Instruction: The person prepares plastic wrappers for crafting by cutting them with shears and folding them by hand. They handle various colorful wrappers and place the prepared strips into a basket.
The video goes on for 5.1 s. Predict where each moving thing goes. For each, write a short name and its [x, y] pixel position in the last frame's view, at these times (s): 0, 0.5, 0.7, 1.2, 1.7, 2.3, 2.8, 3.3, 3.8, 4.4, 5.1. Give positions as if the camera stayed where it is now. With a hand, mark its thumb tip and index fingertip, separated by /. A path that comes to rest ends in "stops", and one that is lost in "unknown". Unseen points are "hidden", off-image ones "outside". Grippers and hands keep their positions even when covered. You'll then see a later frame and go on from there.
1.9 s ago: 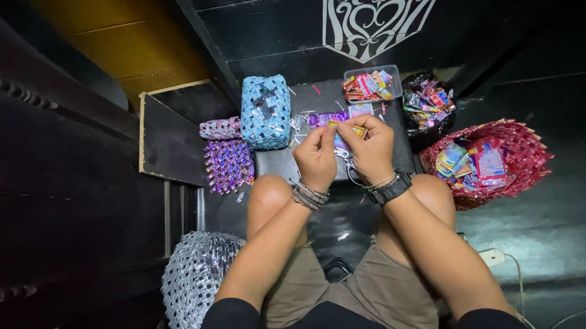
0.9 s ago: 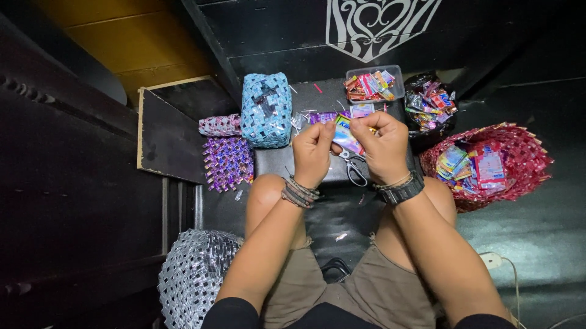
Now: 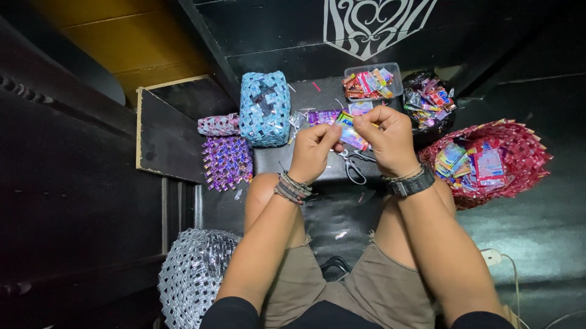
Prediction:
colorful Klin plastic wrapper: [351, 133] [355, 145] [352, 141] [352, 156] [342, 126] [348, 125] [344, 127] [343, 128] [347, 139] [344, 124] [356, 120]
left hand: [339, 127]/[342, 143] [350, 134]/[347, 137] [341, 128]/[340, 134] [353, 149]/[349, 151] [337, 124]/[339, 130] [341, 124]/[341, 131] [345, 123]/[347, 131] [340, 125]/[341, 133] [348, 132]/[345, 137] [349, 132]/[344, 124] [349, 131]/[344, 110]
right hand: [355, 117]/[360, 121] [352, 131]/[359, 131] [354, 130]/[358, 130] [352, 144]/[357, 144] [340, 128]/[353, 130] [370, 105]/[360, 121] [354, 111]/[345, 135] [350, 117]/[354, 135] [352, 115]/[356, 120] [349, 117]/[352, 116] [383, 100]/[385, 81]

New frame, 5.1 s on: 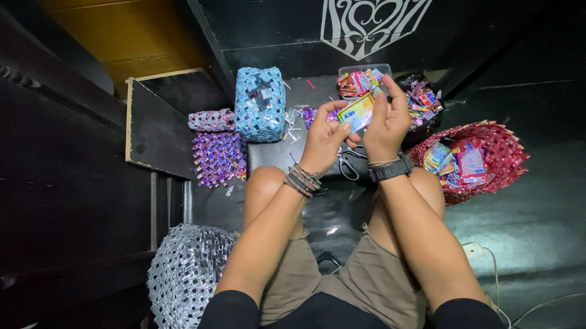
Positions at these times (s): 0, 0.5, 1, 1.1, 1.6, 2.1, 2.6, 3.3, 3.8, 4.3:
colorful Klin plastic wrapper: [357, 112] [345, 109] [340, 114] [337, 114] [334, 117] [352, 123] [354, 151] [325, 120] [320, 93] [318, 85]
metal shears with gray handles: [346, 161] [346, 161] [346, 161] [346, 161] [346, 161] [346, 161] [346, 161] [346, 161] [343, 149] [360, 131]
left hand: [350, 124]/[345, 103] [335, 123]/[328, 99] [332, 126]/[326, 104] [330, 127]/[324, 104] [325, 130]/[324, 109] [331, 122]/[338, 108] [343, 148]/[340, 150] [306, 120]/[303, 125] [307, 102]/[308, 113] [307, 98]/[314, 110]
right hand: [384, 94]/[387, 75] [338, 121]/[341, 134] [355, 108]/[347, 132] [352, 107]/[347, 128] [348, 115]/[347, 97] [358, 127]/[358, 121] [359, 142]/[363, 153] [351, 129]/[348, 133] [346, 168]/[352, 150] [354, 150]/[359, 131]

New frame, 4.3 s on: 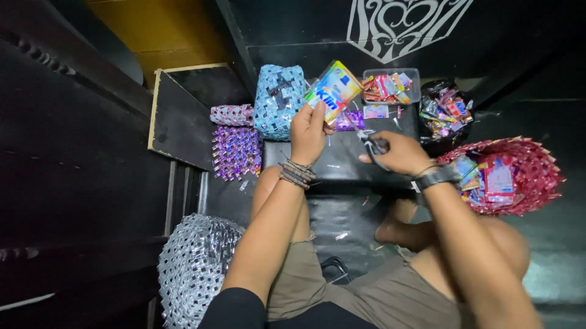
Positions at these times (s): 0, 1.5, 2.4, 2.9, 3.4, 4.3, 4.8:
colorful Klin plastic wrapper: [333, 90] [344, 103] [347, 103] [344, 110] stops
metal shears with gray handles: [369, 143] [382, 140] [384, 139] [376, 141] [373, 142] [375, 146] [376, 147]
left hand: [321, 103]/[327, 116] [331, 116]/[338, 125] [337, 116]/[339, 122] [341, 118]/[339, 126] [340, 117]/[338, 127] [343, 117]/[340, 128] [344, 118]/[338, 123]
right hand: [366, 159]/[373, 140] [378, 164]/[374, 137] [381, 163]/[378, 139] [377, 168]/[374, 145] stops

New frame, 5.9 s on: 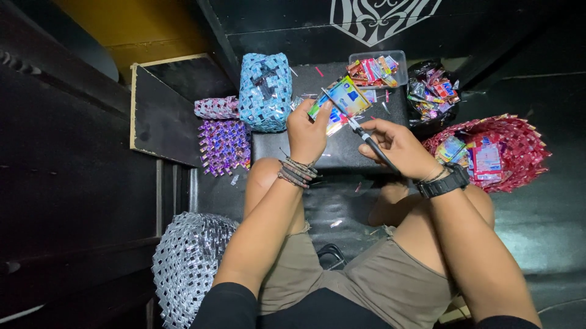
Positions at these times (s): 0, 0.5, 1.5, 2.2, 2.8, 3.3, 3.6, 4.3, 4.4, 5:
colorful Klin plastic wrapper: [339, 104] [342, 105] [345, 105] [307, 106] [300, 106] [316, 110] [325, 107] [322, 108] [324, 106] [333, 97]
metal shears with gray handles: [361, 132] [362, 131] [360, 125] [353, 145] [347, 150] [343, 155] stops
left hand: [327, 102]/[327, 113] [331, 104]/[331, 113] [337, 105]/[336, 110] [302, 99]/[296, 98] [299, 104]/[298, 111] [315, 103]/[309, 123] [323, 106]/[323, 118] [323, 109]/[313, 124] [325, 108]/[315, 124] [323, 108]/[321, 102]
right hand: [363, 149]/[359, 129] [362, 149]/[359, 128] [358, 142]/[359, 125] [355, 157]/[364, 142] [359, 158]/[362, 145] [339, 108]/[337, 102] [334, 120]/[339, 119] [332, 109]/[336, 102] [331, 111]/[332, 111] [339, 106]/[337, 116]

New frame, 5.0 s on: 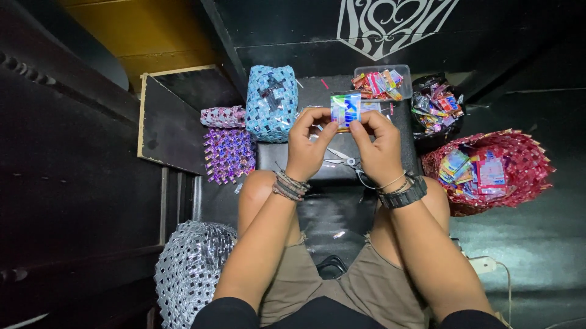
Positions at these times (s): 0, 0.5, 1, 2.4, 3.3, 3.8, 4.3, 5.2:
colorful Klin plastic wrapper: [345, 111] [326, 122] [321, 122] [337, 131] [344, 137] [347, 138] [351, 142] [348, 136]
metal shears with gray handles: [352, 163] [352, 163] [352, 163] [391, 147] [388, 153] [387, 152] [386, 152] [387, 146]
left hand: [336, 121]/[333, 115] [328, 114]/[334, 119] [315, 120]/[318, 132] [333, 136]/[336, 145] [339, 143]/[341, 151] [341, 144]/[342, 154] [346, 147]/[345, 157] [343, 143]/[348, 150]
right hand: [352, 120]/[349, 129] [331, 143]/[327, 138] [350, 134]/[357, 142] [392, 169]/[383, 135] [391, 173]/[381, 144] [390, 173]/[380, 146] [387, 174]/[380, 147] [386, 163]/[383, 141]

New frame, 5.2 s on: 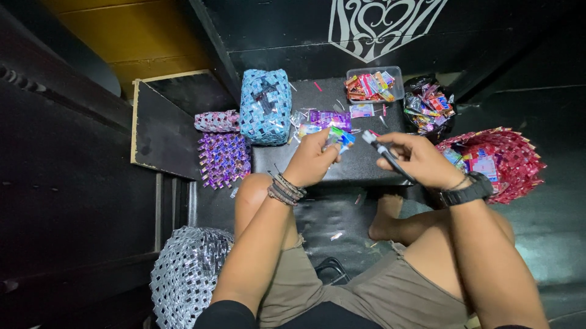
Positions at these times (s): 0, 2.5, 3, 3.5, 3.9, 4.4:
colorful Klin plastic wrapper: [341, 139] [295, 114] [299, 116] [300, 118] [309, 119] [320, 123]
metal shears with gray handles: [379, 147] [342, 166] stops
left hand: [336, 145]/[341, 152] [304, 115]/[308, 119] [307, 115]/[312, 120] [306, 117]/[310, 121] [304, 122]/[315, 109] [305, 131]/[325, 109]
right hand: [379, 165]/[375, 143] [471, 155]/[495, 140] [476, 170]/[494, 158] [486, 237]/[513, 216] [372, 145]/[379, 133] [329, 126]/[332, 117]

